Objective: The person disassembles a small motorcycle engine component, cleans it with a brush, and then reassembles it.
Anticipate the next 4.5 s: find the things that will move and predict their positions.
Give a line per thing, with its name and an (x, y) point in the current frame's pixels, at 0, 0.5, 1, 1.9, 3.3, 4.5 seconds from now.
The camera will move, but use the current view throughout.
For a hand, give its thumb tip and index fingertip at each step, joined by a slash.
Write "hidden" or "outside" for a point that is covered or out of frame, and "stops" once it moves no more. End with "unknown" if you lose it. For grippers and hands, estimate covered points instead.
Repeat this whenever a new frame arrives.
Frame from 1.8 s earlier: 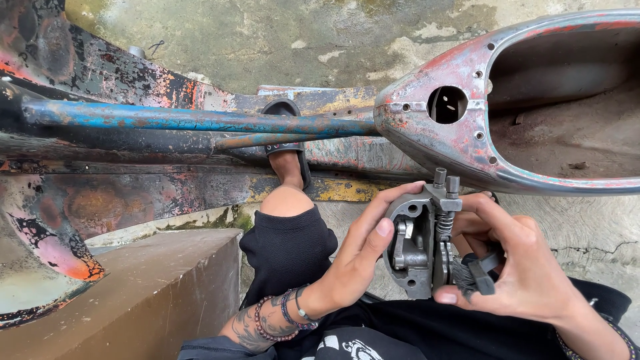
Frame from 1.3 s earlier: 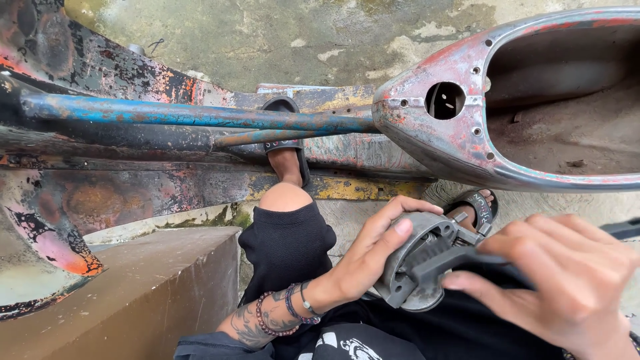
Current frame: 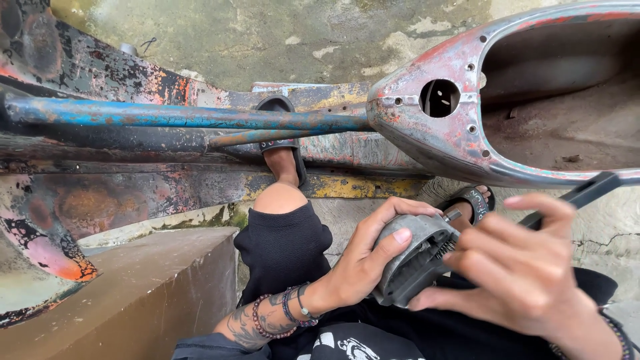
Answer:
gray metal gear selector housing: (413, 256) (414, 257) (414, 257) (417, 256) (425, 210) (424, 214)
black long-handled brush: (505, 238) (517, 238) (515, 242) (523, 244) (483, 292) (575, 190)
left hand: (404, 235)/(428, 215) (403, 233)/(428, 214) (403, 235)/(428, 214) (409, 239)/(428, 214) (394, 217)/(396, 165) (391, 210)/(415, 182)
right hand: (408, 286)/(450, 271) (415, 270)/(460, 266) (419, 270)/(463, 266) (436, 252)/(477, 253) (453, 283)/(458, 240) (532, 207)/(536, 186)

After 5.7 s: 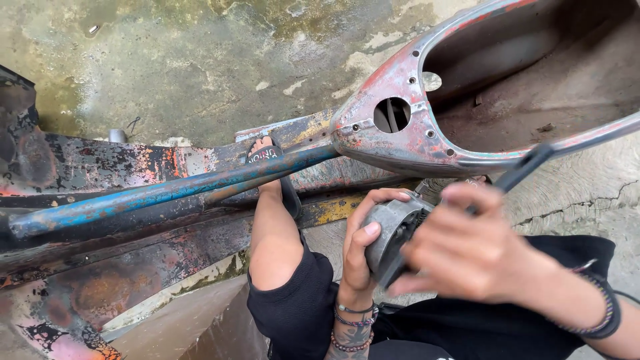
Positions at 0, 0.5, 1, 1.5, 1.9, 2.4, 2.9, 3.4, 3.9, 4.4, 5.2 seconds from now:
gray metal gear selector housing: (394, 235) (393, 237) (390, 235) (356, 207) (348, 235) (356, 244) (352, 246) (351, 244) (355, 236) (347, 240) (351, 257)
black long-handled brush: (470, 212) (503, 188) (480, 214) (444, 219) (429, 242) (453, 236) (454, 245) (451, 244) (462, 228) (428, 238) (428, 246)
left hand: (375, 233)/(406, 199) (372, 236)/(404, 201) (371, 233)/(398, 200) (325, 213)/(333, 179) (346, 256)/(330, 205) (358, 273)/(350, 207) (352, 271)/(349, 217) (349, 273)/(346, 216) (350, 262)/(347, 210) (324, 263)/(335, 210) (339, 290)/(345, 230)
right hand: (386, 277)/(412, 255) (404, 234)/(436, 218) (395, 264)/(423, 255) (424, 232)/(428, 217) (404, 248)/(410, 249) (422, 247)/(424, 239) (417, 260)/(431, 257) (416, 260)/(432, 256) (425, 244)/(433, 240) (406, 249)/(426, 247) (407, 259)/(424, 251)

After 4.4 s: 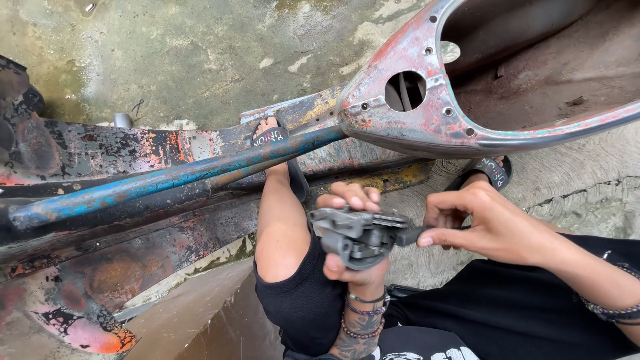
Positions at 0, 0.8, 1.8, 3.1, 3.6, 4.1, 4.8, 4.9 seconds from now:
gray metal gear selector housing: (358, 237) (362, 257) (360, 246) (357, 229) (363, 229) (359, 227) (367, 240) (357, 242)
black long-handled brush: (445, 232) (444, 239) (447, 237) (447, 231) (449, 218) (446, 213) (456, 225) (453, 199)
left hand: (333, 262)/(344, 206) (350, 292)/(356, 227) (345, 273)/(350, 215) (356, 258)/(340, 199) (370, 257)/(348, 200) (367, 252)/(341, 204) (371, 273)/(353, 213) (352, 272)/(339, 212)
right hand: (421, 244)/(442, 241) (422, 252)/(440, 244) (423, 258)/(440, 251) (420, 244)/(421, 236) (422, 227)/(427, 228) (418, 225)/(430, 222) (429, 236)/(447, 241) (440, 207)/(452, 206)

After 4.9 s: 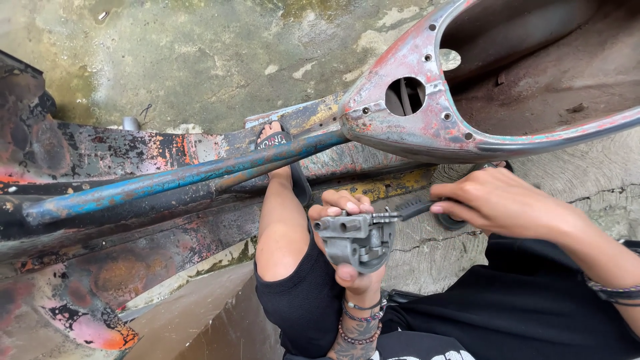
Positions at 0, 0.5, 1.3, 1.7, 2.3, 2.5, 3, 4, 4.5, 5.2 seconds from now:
gray metal gear selector housing: (356, 240) (360, 236) (355, 236) (355, 239) (361, 247) (369, 255) (378, 252) (386, 260) (384, 216) (370, 202)
black long-handled brush: (453, 200) (457, 210) (464, 203) (441, 234) (443, 223) (450, 235) (466, 234) (447, 275) (455, 228) (471, 203)
left hand: (350, 269)/(339, 211) (353, 263)/(344, 207) (341, 265)/(332, 209) (337, 267)/(337, 208) (369, 280)/(347, 222) (384, 294)/(364, 234) (388, 282)/(381, 228) (391, 291)/(398, 235) (398, 233)/(380, 189) (340, 218)/(343, 177)
right hand: (439, 209)/(452, 207) (431, 228)/(440, 232) (434, 219)/(460, 224) (410, 249)/(443, 248) (419, 231)/(448, 240) (417, 247)/(450, 252) (430, 245)/(462, 252) (427, 262)/(447, 291) (420, 226)/(439, 234) (458, 219)/(456, 175)

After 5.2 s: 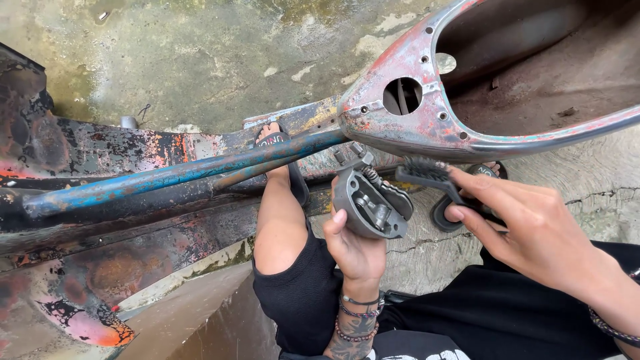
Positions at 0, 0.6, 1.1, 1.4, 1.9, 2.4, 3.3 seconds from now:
gray metal gear selector housing: (370, 200) (399, 212) (367, 208) (369, 209) (370, 217) (363, 225) (375, 242)
black long-handled brush: (470, 200) (451, 236) (480, 129) (441, 117) (412, 111) stops
left hand: (340, 215)/(344, 175) (374, 219)/(388, 177) (331, 201)/(350, 172) (333, 201)/(349, 174) (336, 200)/(366, 172) (330, 236)/(348, 186) (327, 243)/(356, 199)
right hand: (456, 217)/(455, 173) (409, 274)/(409, 216) (486, 148)/(481, 117) (430, 123)/(428, 104) (392, 181)/(391, 133) (382, 239)/(374, 182) (383, 277)/(395, 227)

